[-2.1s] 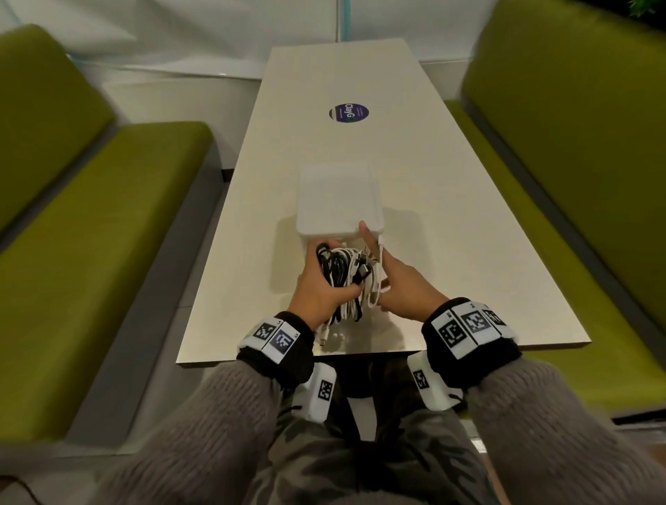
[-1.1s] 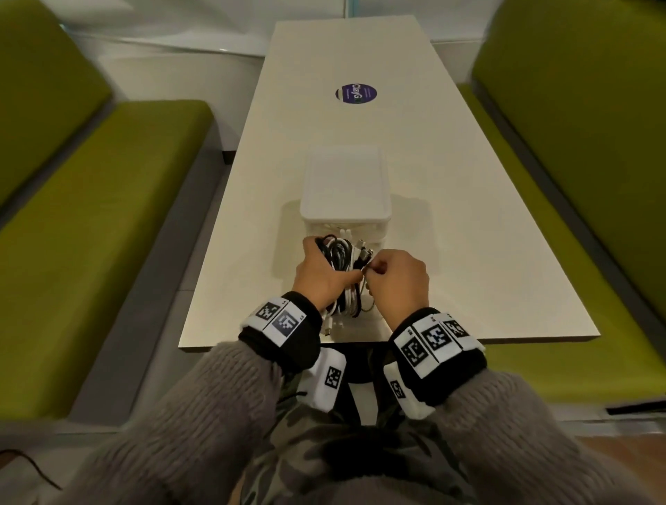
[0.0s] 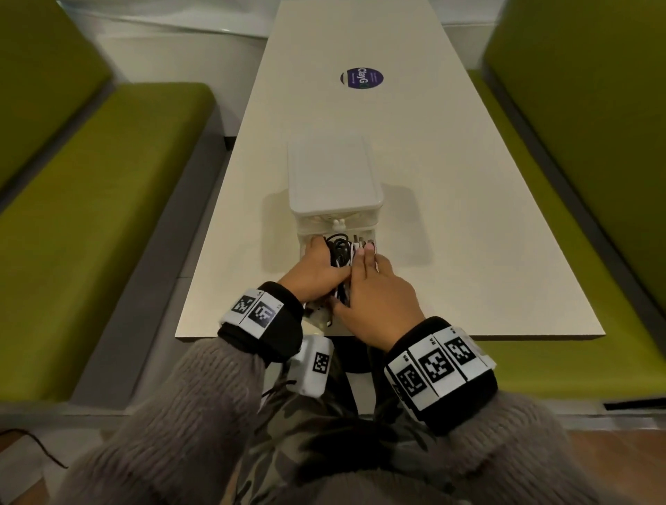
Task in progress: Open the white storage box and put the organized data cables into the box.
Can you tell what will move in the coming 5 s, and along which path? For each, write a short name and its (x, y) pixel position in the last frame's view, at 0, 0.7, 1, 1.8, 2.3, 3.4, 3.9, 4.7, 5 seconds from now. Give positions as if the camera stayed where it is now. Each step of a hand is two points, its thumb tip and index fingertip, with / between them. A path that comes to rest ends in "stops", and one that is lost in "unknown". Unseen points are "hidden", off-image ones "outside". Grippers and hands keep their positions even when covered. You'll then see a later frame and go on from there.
white storage box with clear drawers: (335, 183) (335, 183) (335, 183) (335, 183) (335, 183) (335, 183) (335, 183) (321, 185) (322, 188)
left hand: (366, 261)/(338, 239) (334, 252)/(322, 248) (322, 247)/(315, 226) (349, 296)/(356, 248) (344, 285)/(357, 246) (356, 287)/(356, 255) (381, 320)/(366, 251) (372, 297)/(357, 240) (371, 305)/(355, 246)
right hand: (329, 291)/(359, 242) (343, 291)/(357, 243) (325, 291)/(355, 242) (355, 288)/(352, 248) (337, 304)/(359, 253) (350, 290)/(361, 251) (361, 275)/(365, 245) (370, 236)/(332, 188) (361, 249)/(336, 193)

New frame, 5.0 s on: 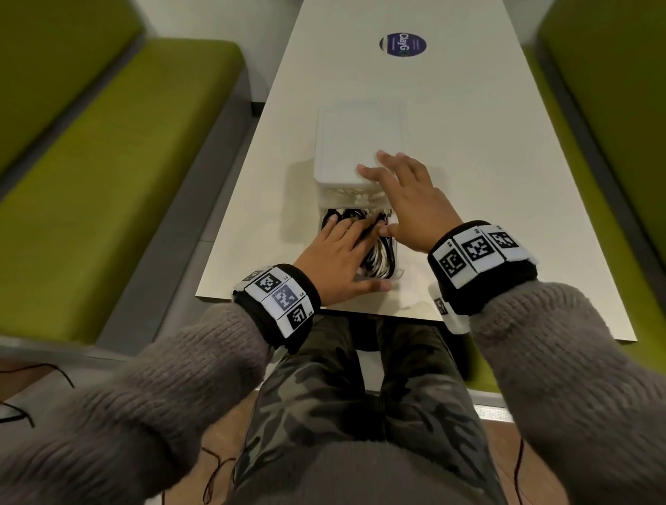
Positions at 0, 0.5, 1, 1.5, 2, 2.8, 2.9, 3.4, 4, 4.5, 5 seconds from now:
bundle of black and white data cables: (366, 244) (364, 249) (364, 251) (363, 254) (367, 249) (365, 251) (367, 250) (368, 254) (362, 253) (355, 253) (361, 252)
white storage box with clear drawers: (360, 154) (360, 162) (361, 161) (364, 164) (366, 163) (367, 168) stops
left hand: (392, 285)/(381, 223) (389, 290)/(381, 225) (383, 295)/(379, 231) (375, 292)/(380, 230) (370, 258)/(379, 231) (355, 263)/(361, 253) (355, 264)/(359, 253) (363, 273)/(372, 246) (376, 266)/(367, 197) (372, 268)/(356, 193) (371, 260)/(357, 192)
right hand: (387, 227)/(367, 165) (399, 226)/(364, 174) (392, 231)/(363, 175) (396, 230)/(365, 179) (383, 240)/(363, 180) (391, 239)/(365, 181) (391, 239)/(367, 181) (361, 253)/(366, 182) (363, 263)/(370, 191) (362, 298)/(368, 186) (355, 271)/(368, 186)

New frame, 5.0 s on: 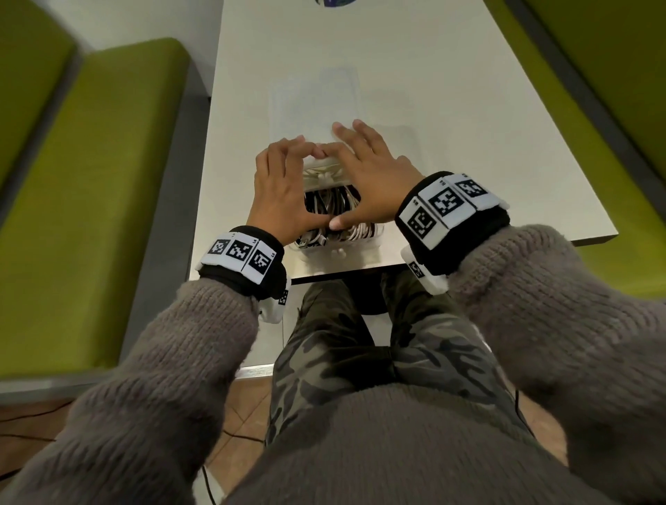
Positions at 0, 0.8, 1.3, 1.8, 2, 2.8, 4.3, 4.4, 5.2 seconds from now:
bundle of black and white data cables: (333, 211) (322, 214) (327, 217) (327, 206) (333, 207) (329, 206) (331, 193) (325, 195) (346, 182)
white storage box with clear drawers: (317, 127) (315, 127) (316, 127) (315, 127) (316, 126) (314, 128) (313, 126) (314, 126) (336, 119)
left hand: (344, 217)/(314, 154) (330, 228)/(311, 156) (320, 182)/(312, 157) (337, 219)/(314, 155) (341, 219)/(313, 154) (331, 234)/(313, 154) (316, 190)/(311, 146) (323, 204)/(313, 148) (322, 185)/(328, 138)
right hand: (331, 231)/(324, 145) (315, 234)/(323, 144) (339, 255)/(322, 143) (339, 231)/(324, 145) (361, 218)/(326, 143) (351, 228)/(322, 144) (344, 202)/(328, 144) (345, 201)/(328, 142) (357, 181)/(346, 138)

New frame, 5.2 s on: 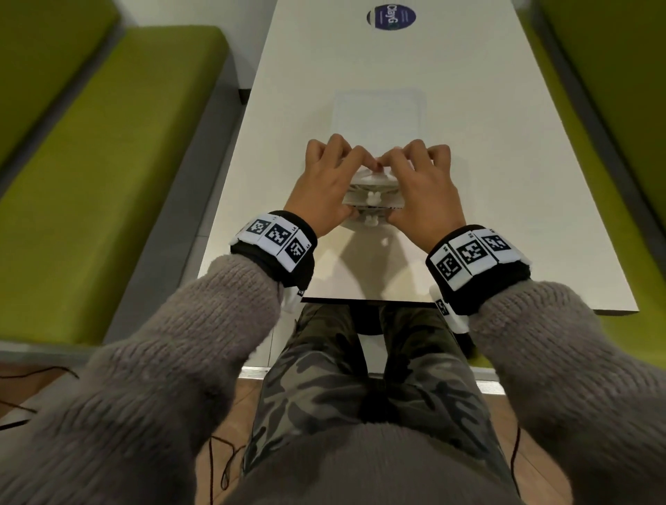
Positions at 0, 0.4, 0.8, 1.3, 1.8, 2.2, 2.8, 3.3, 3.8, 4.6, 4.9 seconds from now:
bundle of black and white data cables: (376, 209) (387, 204) (384, 205) (386, 206) (386, 207) (387, 200) (381, 199) (404, 201) (408, 200) hidden hidden
white storage box with clear drawers: (378, 146) (385, 140) (387, 142) (391, 145) (392, 144) (394, 139) (393, 137) (400, 140) stops
left hand: (350, 207)/(366, 164) (368, 202)/(383, 157) (377, 200)/(351, 133) (363, 206)/(349, 135) (346, 201)/(354, 136) (352, 194)/(358, 123) (356, 189)/(358, 135) (377, 196)/(362, 140) (381, 193)/(362, 140) (377, 204)/(364, 142) (377, 204)/(364, 142)
right hand: (386, 210)/(383, 166) (407, 204)/(400, 151) (394, 201)/(431, 167) (411, 200)/(433, 167) (411, 206)/(434, 173) (416, 195)/(435, 159) (389, 206)/(391, 206) (393, 209)/(418, 204) (391, 198)/(421, 201) (395, 196)/(440, 156) (400, 187)/(434, 158)

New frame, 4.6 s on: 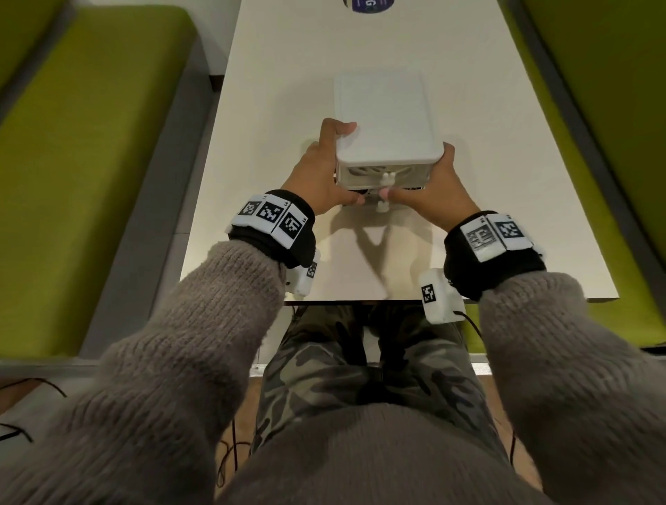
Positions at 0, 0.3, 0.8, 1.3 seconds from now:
white storage box with clear drawers: (386, 130) (386, 130) (385, 132) (380, 117)
left hand: (363, 202)/(347, 136) (363, 202)/(347, 136) (358, 195)/(346, 136) (357, 178)/(349, 109)
right hand: (381, 193)/(425, 150) (386, 183)/(419, 152) (405, 192)/(429, 152) (404, 167)/(440, 123)

